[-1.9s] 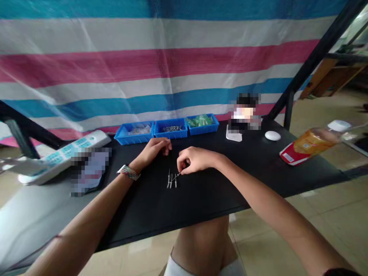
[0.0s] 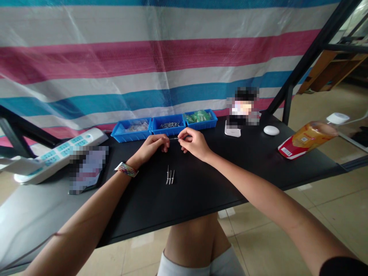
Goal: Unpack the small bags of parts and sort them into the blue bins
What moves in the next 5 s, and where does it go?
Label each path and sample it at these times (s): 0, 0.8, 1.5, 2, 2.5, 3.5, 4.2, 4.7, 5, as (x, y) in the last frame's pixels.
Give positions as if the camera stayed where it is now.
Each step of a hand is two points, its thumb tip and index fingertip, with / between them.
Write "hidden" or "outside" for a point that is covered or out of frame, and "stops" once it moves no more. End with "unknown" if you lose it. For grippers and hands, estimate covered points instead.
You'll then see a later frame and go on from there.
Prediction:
thin metal pin: (173, 178) (173, 178) (171, 178) (173, 175) (167, 151) (172, 139) (172, 140) (173, 126) (171, 140)
right hand: (178, 141)/(180, 139) (172, 164)/(166, 169) (172, 172)/(171, 176) (174, 170)/(171, 175) (171, 148)/(169, 149) (175, 140)/(176, 140) (175, 140)/(177, 138) (177, 128)/(177, 124) (179, 140)/(174, 141)

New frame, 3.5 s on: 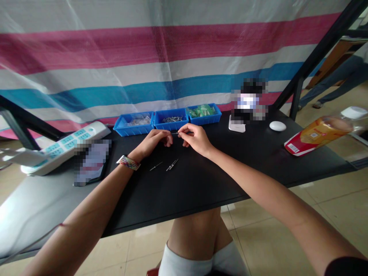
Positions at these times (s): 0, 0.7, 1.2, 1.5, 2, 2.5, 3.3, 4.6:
thin metal pin: (175, 133) (175, 134) (175, 120) (173, 134) (182, 139) stops
thin metal pin: (156, 166) (156, 166) (156, 166) (156, 166) (161, 156) (167, 147) (174, 133) (176, 113)
right hand: (177, 134)/(179, 134) (177, 134)/(179, 132) (180, 122)/(180, 118) (181, 134)/(177, 135) (156, 174)/(153, 176) (170, 143)/(164, 146) (179, 132)/(181, 129) (179, 112)/(182, 118)

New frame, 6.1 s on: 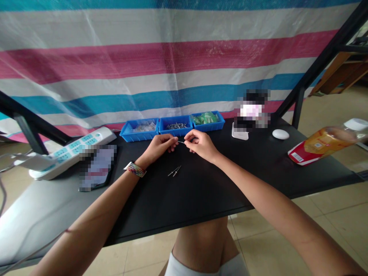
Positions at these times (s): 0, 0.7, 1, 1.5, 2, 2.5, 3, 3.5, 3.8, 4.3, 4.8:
thin metal pin: (173, 172) (173, 172) (173, 172) (173, 172) (173, 172) (176, 159) (179, 147) (179, 141) stops
right hand: (185, 143)/(186, 140) (187, 141)/(185, 138) (186, 140)/(184, 139) (185, 140)/(187, 139) (188, 140)/(184, 142) (174, 173)/(174, 178) (180, 142)/(180, 141) (183, 140)/(185, 138) (181, 144)/(183, 142) (182, 139)/(185, 144) (183, 138)/(187, 139)

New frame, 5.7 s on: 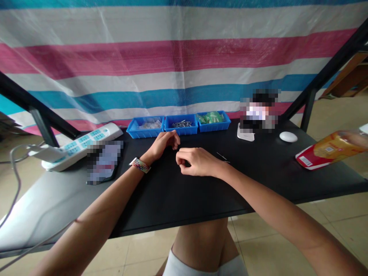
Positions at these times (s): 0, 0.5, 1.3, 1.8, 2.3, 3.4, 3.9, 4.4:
thin metal pin: (185, 149) (186, 139) (185, 138) (185, 138) (190, 127) hidden hidden hidden
thin metal pin: (221, 156) hidden hidden hidden hidden (203, 142) (189, 139) (187, 141)
left hand: (177, 130)/(178, 144) (182, 139)/(183, 143) (182, 135)/(181, 141) (183, 136)/(179, 142) (181, 135)/(179, 142) (182, 138)/(181, 142) (185, 140)/(183, 140) (186, 140)/(182, 146)
right hand: (183, 166)/(183, 168) (188, 138)/(190, 139) (188, 136)/(191, 140) (188, 138)/(191, 138) (190, 129)/(192, 129) (207, 146)/(208, 146) (194, 140)/(193, 138) (190, 144)/(192, 141)

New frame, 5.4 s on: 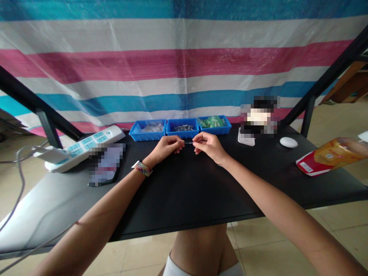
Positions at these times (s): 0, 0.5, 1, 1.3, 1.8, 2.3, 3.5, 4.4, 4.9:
thin metal pin: (189, 143) (196, 114) hidden hidden hidden hidden hidden hidden hidden
thin metal pin: (224, 168) (224, 168) (224, 168) (217, 167) (189, 144) (188, 143) (188, 138) hidden hidden
left hand: (186, 142)/(183, 147) (183, 137)/(182, 143) (183, 139)/(182, 145) (183, 141)/(182, 146) (186, 144)/(184, 146) (185, 141)/(182, 148) (185, 138)/(183, 146) (156, 140)/(158, 131) (149, 134)/(152, 130)
right hand: (190, 144)/(194, 141) (198, 116)/(200, 119) (216, 153)/(221, 156) (225, 167)/(221, 168) (190, 145)/(191, 142) (190, 142)/(194, 144) (191, 137)/(195, 138) (212, 154)/(210, 160) (212, 167)/(211, 172)

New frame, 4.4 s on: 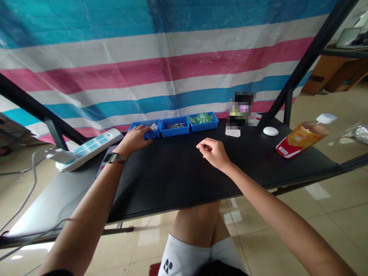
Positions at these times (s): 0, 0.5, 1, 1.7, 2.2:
blue plastic bin: (145, 130) (140, 128) (187, 149) (191, 147) (198, 144)
bunch of small clear bags: (151, 127) (146, 125) (160, 138) (185, 161) (196, 160)
left hand: (152, 138)/(153, 131) (144, 133)/(147, 129) unknown
right hand: (198, 145)/(198, 151) (198, 156)/(198, 161) (193, 147)/(190, 139) (182, 138)/(188, 144) (188, 140)/(192, 132)

